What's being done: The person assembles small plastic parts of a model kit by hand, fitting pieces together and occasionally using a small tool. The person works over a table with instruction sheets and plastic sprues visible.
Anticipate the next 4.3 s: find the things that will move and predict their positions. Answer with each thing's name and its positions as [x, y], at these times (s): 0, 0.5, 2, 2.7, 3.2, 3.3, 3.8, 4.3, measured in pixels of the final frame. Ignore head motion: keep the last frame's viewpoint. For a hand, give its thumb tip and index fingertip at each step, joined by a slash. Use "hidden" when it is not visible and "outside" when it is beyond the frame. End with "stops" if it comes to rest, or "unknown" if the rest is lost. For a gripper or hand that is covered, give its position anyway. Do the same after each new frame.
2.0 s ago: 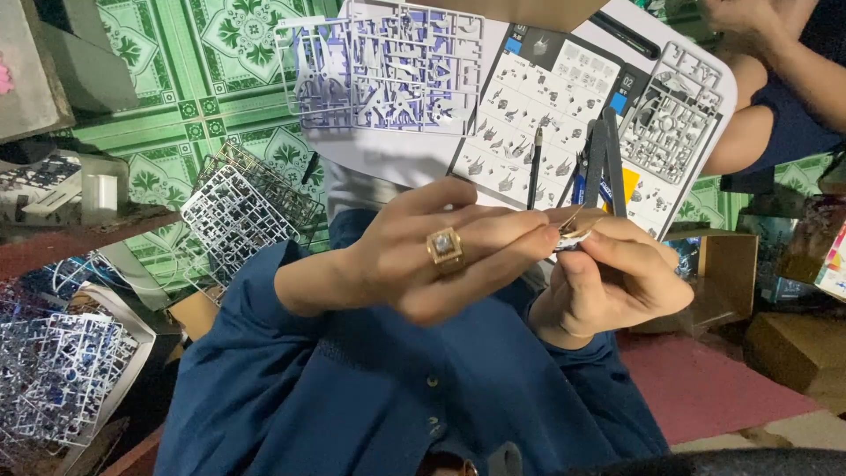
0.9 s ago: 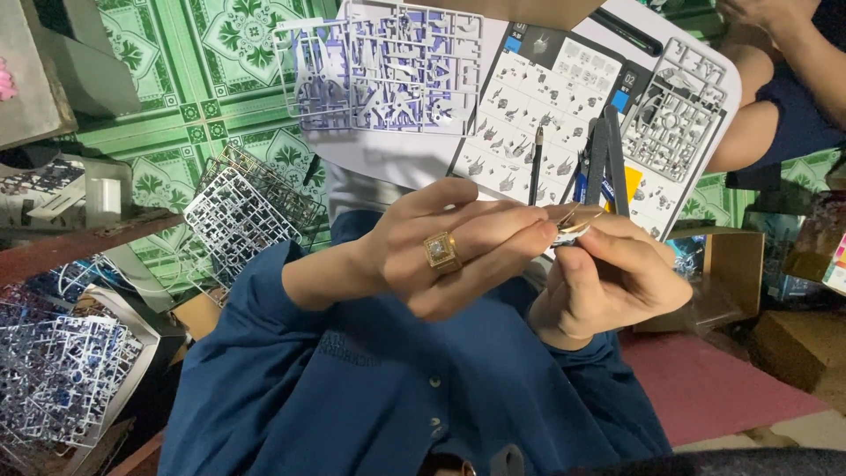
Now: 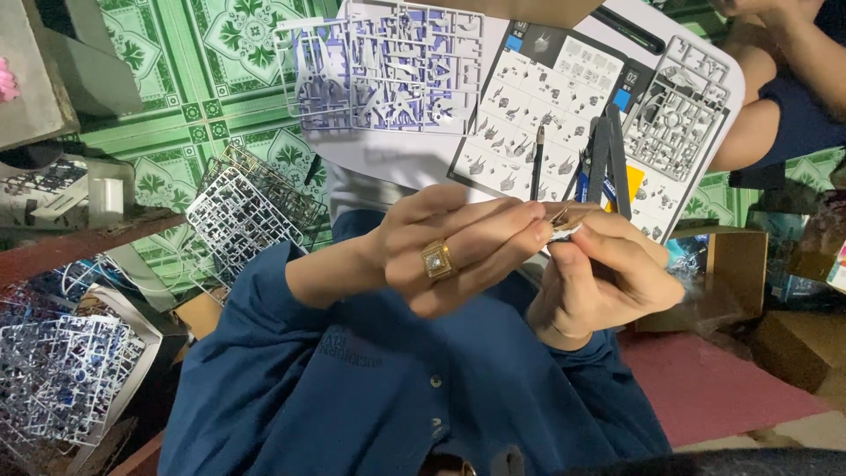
left hand: [510, 232]/[539, 222] [530, 236]/[544, 233] [524, 223]/[536, 223] [554, 229]/[558, 230] [546, 230]/[557, 229] [548, 228]/[555, 227] [538, 234]/[538, 211] [551, 228]/[586, 211]
right hand: [560, 241]/[579, 226] [570, 241]/[583, 227] [554, 240]/[571, 225] [583, 244]/[591, 226] [577, 244]/[586, 230] [574, 243]/[580, 232] [573, 234]/[585, 215] [552, 226]/[575, 194]

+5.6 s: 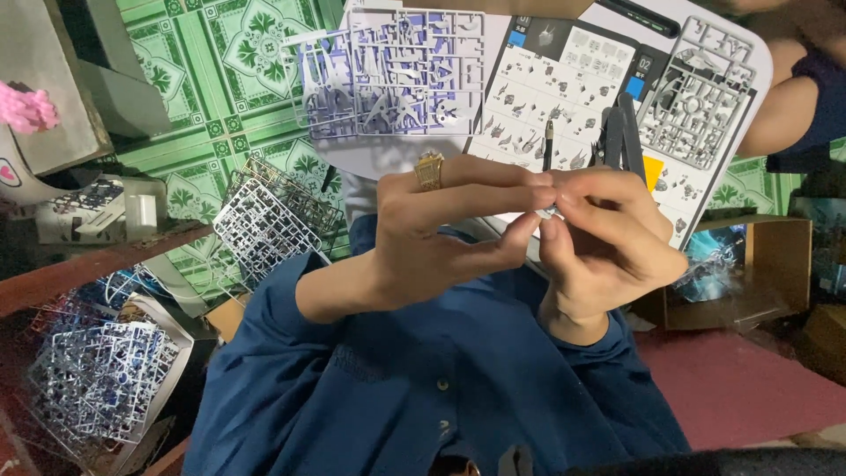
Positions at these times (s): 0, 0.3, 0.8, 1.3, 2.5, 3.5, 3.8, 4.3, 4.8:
white and gold model head assembly: [547, 212] [541, 216] [546, 205] [566, 221] [543, 202] [543, 198] [546, 199] [533, 215] [521, 201]
left hand: [531, 215]/[541, 193] [528, 222]/[535, 196] [538, 209]/[546, 179] [555, 237]/[556, 209] [533, 211]/[536, 186] [539, 209]/[552, 180] [536, 203]/[551, 176] [523, 221]/[541, 199] [512, 204]/[517, 183]
right hand: [544, 211]/[561, 193] [538, 218]/[556, 201] [543, 208]/[562, 194] [569, 234]/[584, 202] [545, 210]/[563, 191] [551, 203]/[559, 200] [553, 204]/[566, 198] [538, 219]/[555, 210] [530, 206]/[541, 198]

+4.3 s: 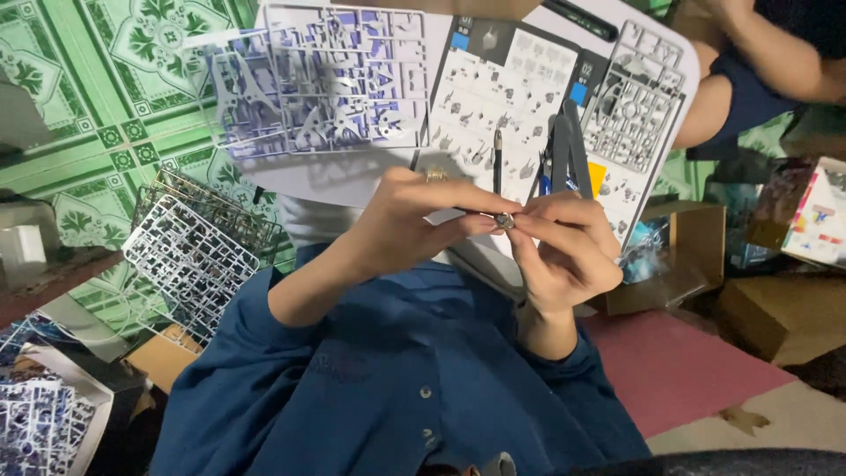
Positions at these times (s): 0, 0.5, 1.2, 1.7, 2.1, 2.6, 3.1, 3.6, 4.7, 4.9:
white and gold model head assembly: [504, 221] [486, 200] [436, 191] [445, 182] [473, 176] [533, 176] [533, 184] stops
tiny white plastic armor piece: hidden hidden hidden hidden [520, 163] [552, 187] [544, 188] [549, 188] [542, 196] [543, 193]
left hand: [494, 228]/[512, 205] [478, 207]/[484, 185] [428, 201]/[423, 191] [434, 189]/[435, 177] [461, 186]/[459, 169] [519, 191]/[521, 167] [521, 198]/[524, 174] [519, 195]/[527, 167] [519, 207]/[532, 178] [520, 202]/[532, 177]
right hand: [507, 222]/[526, 213] [494, 202]/[505, 193] [513, 164]/[517, 158] [478, 135]/[474, 121] [523, 166]/[531, 161] [562, 193]/[555, 189] [546, 190]/[559, 186] [556, 188]/[568, 185] [534, 197]/[554, 193] [535, 197]/[556, 190]

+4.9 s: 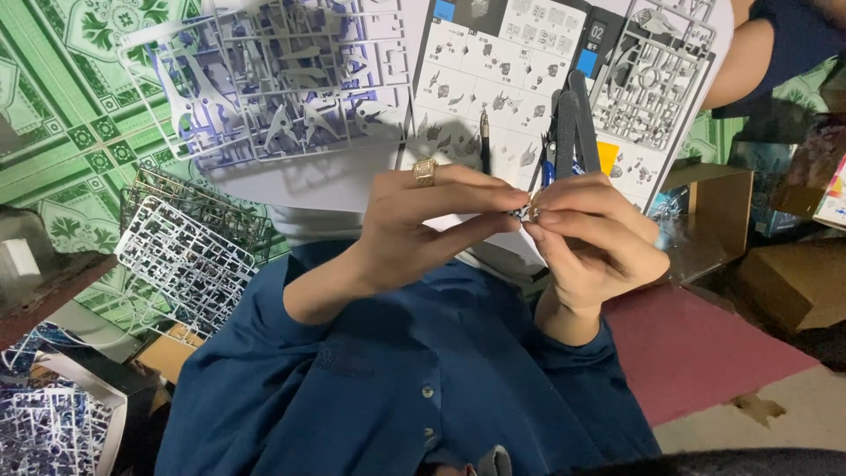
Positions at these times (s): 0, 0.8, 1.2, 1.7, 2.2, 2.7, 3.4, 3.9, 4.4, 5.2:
white and gold model head assembly: [522, 213] [521, 216] [519, 214] [526, 224] [525, 224] [524, 225] [534, 233] [537, 234] [540, 236] [547, 239]
tiny white plastic armor piece: [534, 213] [531, 218] [530, 216] [534, 225] [533, 226] [530, 227] [545, 234] [561, 229] [550, 235] hidden
left hand: [508, 226]/[517, 202] [505, 224]/[515, 200] [503, 225]/[515, 202] [509, 234]/[517, 213] [510, 240]/[517, 213] [503, 236]/[514, 216] [522, 248]/[529, 222] [526, 251]/[527, 219] [525, 250]/[529, 224] [523, 250]/[535, 230]
right hand: [526, 217]/[548, 210] [532, 221]/[549, 209] [532, 219]/[545, 208] [533, 225]/[550, 218] [537, 226]/[552, 217] [530, 224]/[544, 221] [550, 234]/[565, 225] [576, 233]/[572, 224] [558, 240]/[568, 229] [556, 245]/[572, 233]

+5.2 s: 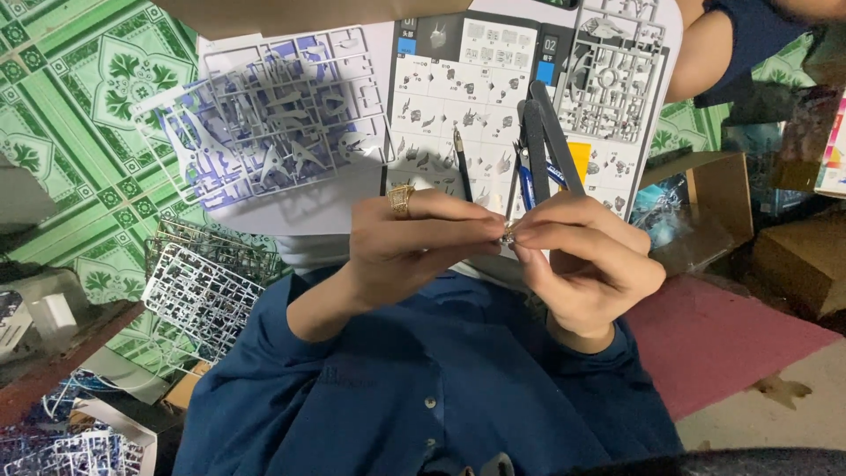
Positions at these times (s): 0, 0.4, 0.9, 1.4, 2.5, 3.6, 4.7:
white and gold model head assembly: [506, 235] [506, 232] [498, 220] [503, 220] [501, 231] [503, 233] [501, 216]
left hand: [488, 248]/[492, 228] [486, 243]/[493, 222] [491, 236]/[495, 205] [489, 238]/[496, 206] [499, 246]/[496, 214] [492, 246]/[488, 220] [496, 227]/[493, 210]
right hand: [518, 240]/[530, 227] [522, 235]/[532, 219] [513, 229]/[530, 210] [525, 229]/[542, 216] [521, 231]/[532, 219] [516, 234]/[535, 230] [514, 224]/[519, 215]

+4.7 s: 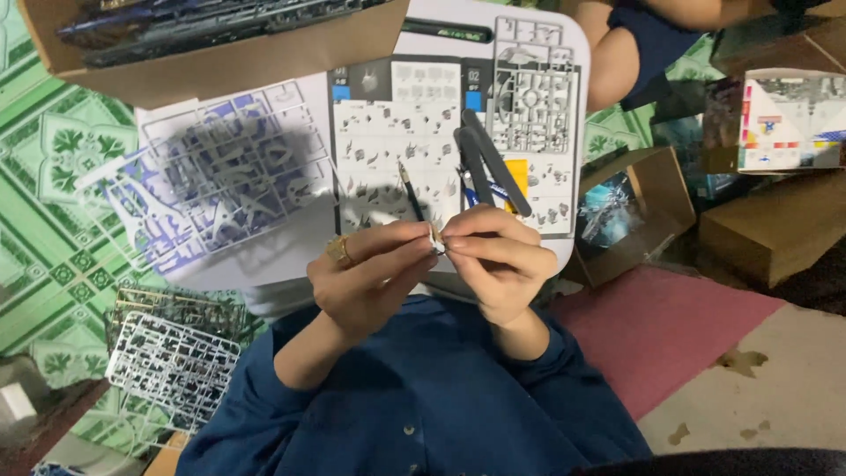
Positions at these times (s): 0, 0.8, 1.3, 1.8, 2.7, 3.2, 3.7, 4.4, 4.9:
white and gold model head assembly: [435, 243] [424, 235] [423, 233] [424, 227] [423, 233] [426, 232] [426, 235] [438, 254] [436, 262]
tiny white plastic armor piece: [442, 247] [447, 237] [443, 231] [440, 229] [444, 231] [444, 227] [442, 234] [450, 252] [451, 261]
left hand: [434, 254]/[425, 239] [426, 252]/[415, 227] [421, 247]/[412, 225] [420, 246]/[409, 222] [419, 251]/[411, 226] [421, 248]/[411, 225] [420, 250]/[413, 229] [430, 265]/[422, 242] [432, 270]/[423, 255]
right hand: [452, 248]/[454, 240] [451, 239]/[461, 229] [446, 232]/[456, 222] [443, 231]/[452, 221] [451, 237]/[454, 223] [457, 233]/[449, 219] [446, 240]/[454, 227] [452, 254]/[460, 243] [452, 261]/[463, 254]

